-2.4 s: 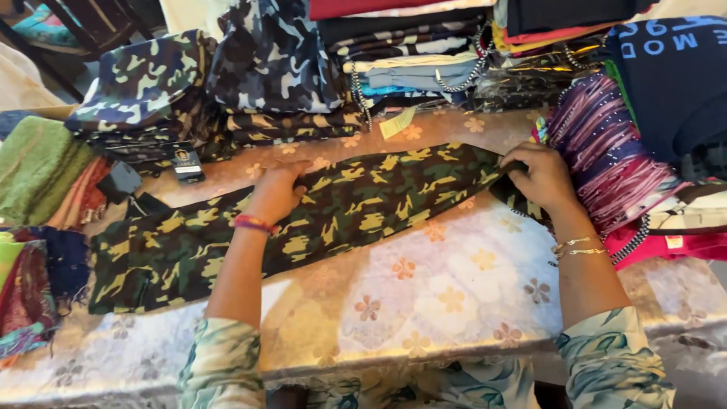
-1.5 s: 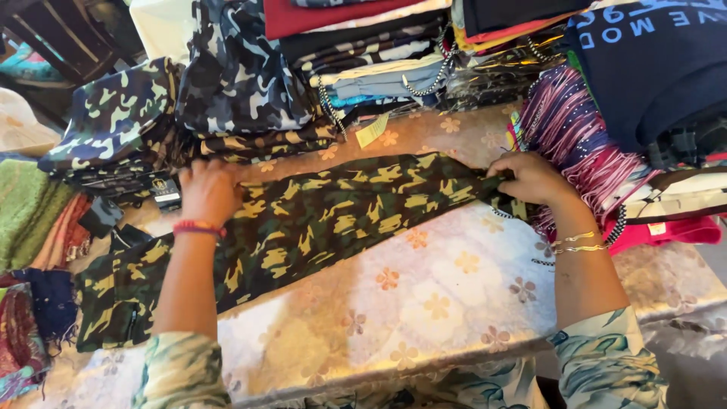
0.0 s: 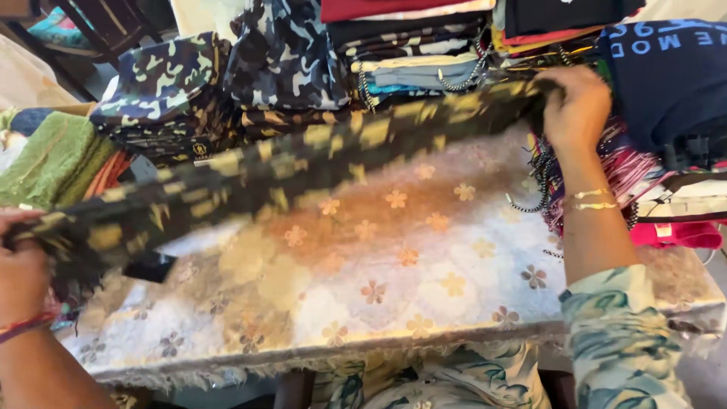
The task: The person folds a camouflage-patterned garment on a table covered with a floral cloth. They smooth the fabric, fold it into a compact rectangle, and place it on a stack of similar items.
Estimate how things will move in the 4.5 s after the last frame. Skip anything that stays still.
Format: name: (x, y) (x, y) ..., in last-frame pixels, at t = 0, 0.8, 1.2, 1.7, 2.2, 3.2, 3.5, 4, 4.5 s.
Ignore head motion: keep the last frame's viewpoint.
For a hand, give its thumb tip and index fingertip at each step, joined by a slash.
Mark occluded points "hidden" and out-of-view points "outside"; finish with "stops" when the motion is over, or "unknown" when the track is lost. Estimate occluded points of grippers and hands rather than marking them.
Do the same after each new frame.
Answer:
green camouflage pants: (290, 165) (335, 210) (343, 203) (343, 211) (349, 191) (294, 217) (288, 216) (298, 214) (362, 197)
left hand: (39, 250)/(52, 233) (142, 275)/(130, 286) (138, 267)/(91, 250) (290, 177)/(287, 168) (357, 179)/(340, 148) (284, 202)/(275, 181) (261, 196)/(254, 181) (277, 187)/(264, 160) (277, 177)/(269, 157)
right hand: (558, 94)/(543, 82) (560, 100)/(546, 93) (569, 102)/(547, 92) (564, 103)/(576, 75) (551, 94)/(563, 63) (403, 178)/(411, 148) (396, 182)/(404, 148) (412, 168)/(403, 153) (478, 147)/(474, 140)

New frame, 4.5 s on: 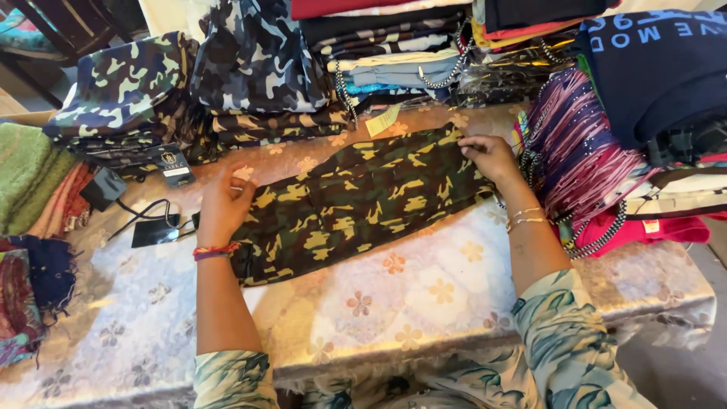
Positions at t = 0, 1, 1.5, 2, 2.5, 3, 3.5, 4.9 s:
green camouflage pants: (346, 204) (335, 195) (337, 194) (347, 196) (383, 187) (336, 200) (313, 196) (34, 91)
left hand: (258, 187)/(249, 166) (258, 182)/(254, 181) (265, 187)/(257, 183) (231, 190)/(216, 182) (272, 198)/(256, 192) (281, 172)/(285, 165) (264, 196)/(240, 178) outside
right hand: (463, 151)/(459, 144) (447, 149)/(447, 138) (448, 148)/(448, 138) (448, 154)/(446, 137) (498, 117)/(492, 86) (360, 157)/(354, 102) (350, 200)/(343, 168) (361, 174)/(355, 147)

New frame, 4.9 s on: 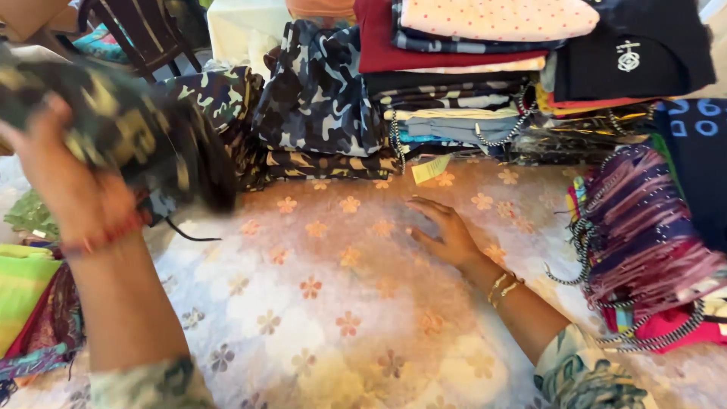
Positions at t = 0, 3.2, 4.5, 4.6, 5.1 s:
green camouflage pants: (119, 131) (184, 103) stops
green camouflage pants: hidden (123, 314) (443, 216) (446, 214) (526, 232)
left hand: (59, 105)/(9, 77) (43, 32)/(26, 23) (445, 285)/(422, 220) (430, 272)/(423, 222) (467, 326)/(467, 274)
right hand: (410, 232)/(408, 204) (408, 241)/(403, 227) (462, 289)/(455, 261) (465, 292)/(458, 264) (451, 247)/(442, 210)

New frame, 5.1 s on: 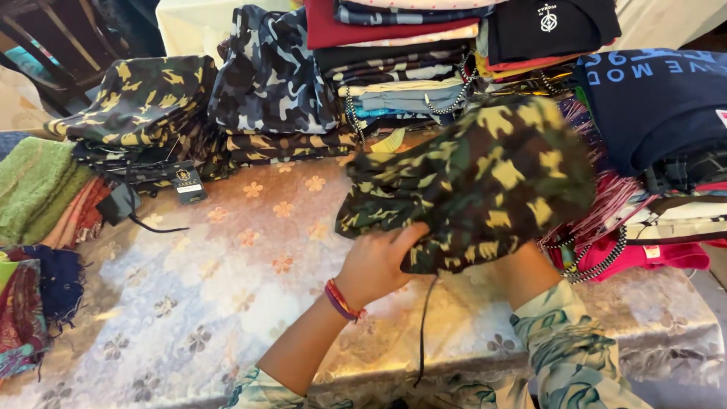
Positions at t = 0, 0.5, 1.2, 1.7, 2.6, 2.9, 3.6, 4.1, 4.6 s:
green camouflage pants: (471, 187) (318, 252) (327, 249) (306, 244) stops
left hand: (426, 276)/(422, 229) (221, 270)/(227, 245) (273, 231)/(265, 222) (201, 219)/(184, 209) (248, 234)/(235, 219) (254, 233)/(243, 218) stops
right hand: (410, 213)/(399, 181) (415, 211)/(403, 180) (397, 232)/(375, 206) (388, 215)/(382, 192) stops

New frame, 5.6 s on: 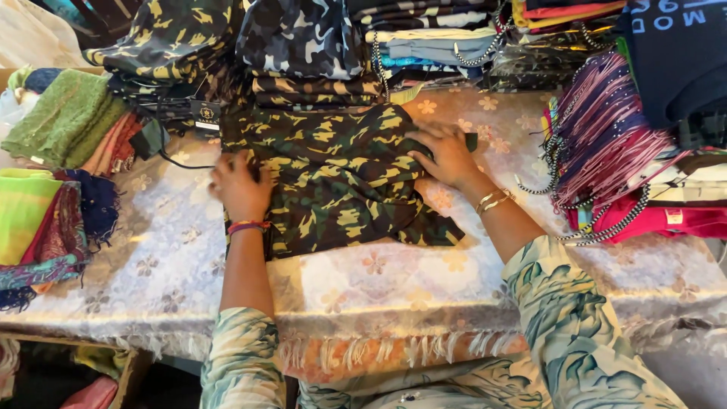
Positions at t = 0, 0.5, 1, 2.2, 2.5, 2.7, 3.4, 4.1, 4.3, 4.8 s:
green camouflage pants: (335, 180) (308, 183) (321, 180) (320, 176) (290, 163) (306, 168) (282, 170) (291, 180) (301, 176) (323, 164)
left hand: (266, 169)/(246, 154) (198, 204)/(185, 201) (203, 216)/(193, 194) (236, 170)/(215, 171) (166, 139)/(147, 124) (213, 161)/(190, 136) (201, 186)/(171, 168) (247, 137)/(223, 111) (304, 152)/(301, 145) (300, 205)/(287, 161)
right hand: (412, 153)/(409, 133) (407, 163)/(394, 148) (404, 196)/(403, 161) (419, 151)/(416, 124) (438, 77)/(442, 39) (410, 156)/(409, 129) (399, 196)/(389, 162) (505, 154)/(505, 130) (499, 150)/(500, 131) (523, 126)/(526, 95)

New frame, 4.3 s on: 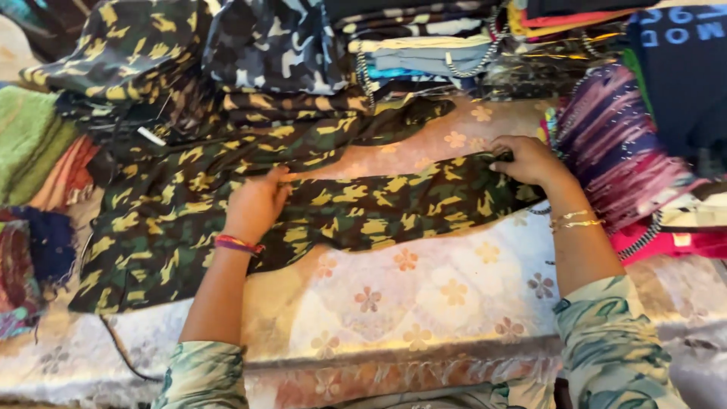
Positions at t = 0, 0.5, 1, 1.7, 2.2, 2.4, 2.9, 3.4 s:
green camouflage pants: (284, 204) (307, 193) (280, 213) (274, 214) (283, 207) (285, 197) (282, 216) (281, 214)
left hand: (286, 181)/(282, 173) (284, 239)/(268, 193) (89, 310)/(93, 281) (161, 184)/(133, 170) (241, 188)/(215, 155) (304, 225)/(301, 187) (193, 159)/(196, 153) (192, 176)/(182, 155)
right hand: (490, 169)/(491, 149) (515, 145)/(518, 114) (513, 151)/(516, 126) (448, 170)/(446, 141) (405, 221)/(391, 184) (401, 225)/(387, 187) (400, 151)/(394, 132) (435, 122)/(434, 119)

